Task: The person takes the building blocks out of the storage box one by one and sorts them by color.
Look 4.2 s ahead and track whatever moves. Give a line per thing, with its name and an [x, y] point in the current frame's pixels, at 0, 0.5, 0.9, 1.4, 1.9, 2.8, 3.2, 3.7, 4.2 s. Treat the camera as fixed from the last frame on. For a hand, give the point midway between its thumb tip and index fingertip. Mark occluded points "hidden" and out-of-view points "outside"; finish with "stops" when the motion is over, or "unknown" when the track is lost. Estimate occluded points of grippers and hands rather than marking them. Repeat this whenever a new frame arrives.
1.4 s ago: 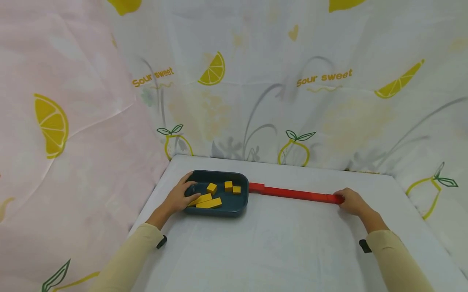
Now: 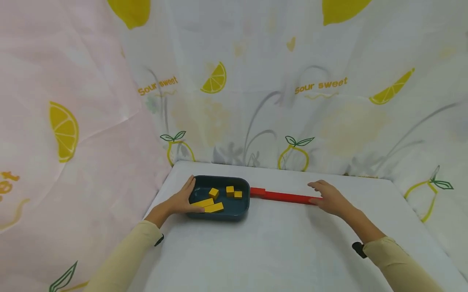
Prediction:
right hand: [305, 194] [259, 202] [235, 203] [212, 203] [208, 211] stops

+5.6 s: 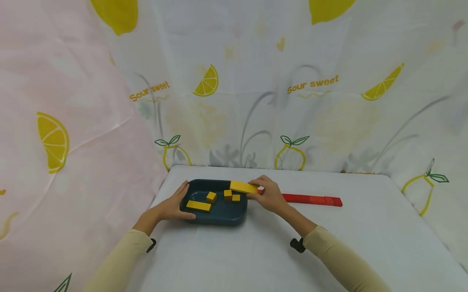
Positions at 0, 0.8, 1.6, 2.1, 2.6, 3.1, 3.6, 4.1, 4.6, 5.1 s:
long yellow block: [244, 187] [261, 204] [257, 216] stops
right hand: [242, 191] [261, 207] [257, 218] stops

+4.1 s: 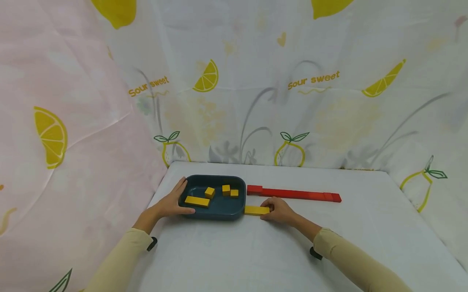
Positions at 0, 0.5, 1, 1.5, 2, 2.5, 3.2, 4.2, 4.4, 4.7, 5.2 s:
right hand: [257, 213] [256, 213] [256, 213] [254, 203] [223, 196] [207, 200] [201, 200] [197, 205] [196, 205] stops

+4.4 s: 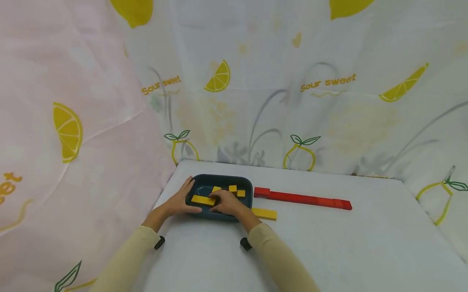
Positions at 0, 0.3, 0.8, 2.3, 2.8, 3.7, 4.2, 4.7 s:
long yellow block: [203, 200] [204, 201] [203, 200] [203, 197] [203, 196] [270, 206] [287, 212] [292, 218]
right hand: [203, 205] [202, 206] [200, 205] [203, 200] [203, 199] [268, 209] [285, 215] [290, 222]

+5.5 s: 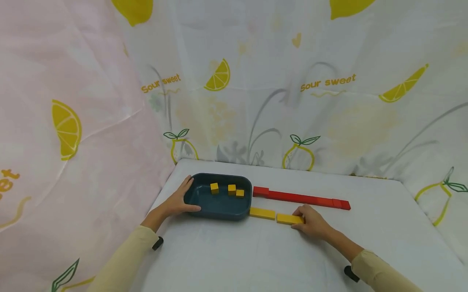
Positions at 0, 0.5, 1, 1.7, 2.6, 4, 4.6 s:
right hand: [289, 223] [288, 221] [289, 220] [289, 220] [288, 220] [288, 219] [284, 208]

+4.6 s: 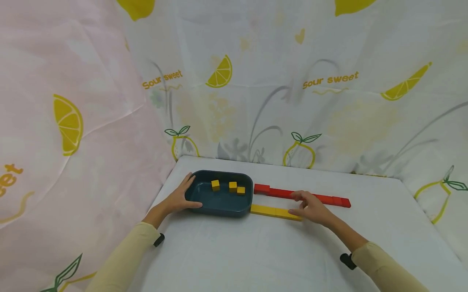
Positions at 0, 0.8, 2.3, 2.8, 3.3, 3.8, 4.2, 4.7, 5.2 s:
small yellow cube: [216, 185] [216, 185] [212, 190] [211, 197] [211, 197] [212, 197] [213, 195] [212, 194] [213, 189]
right hand: [285, 205] [235, 191] [203, 194] [204, 201] [205, 201] [206, 202] [206, 201] [205, 199] [206, 193]

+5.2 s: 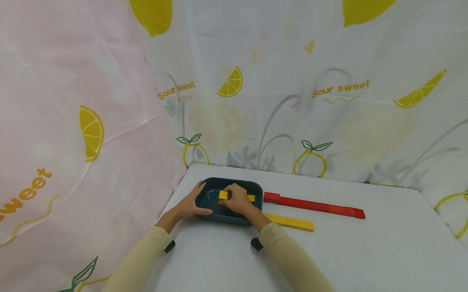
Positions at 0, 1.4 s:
small yellow cube: [223, 195] [299, 210]
right hand: [216, 200] [291, 214]

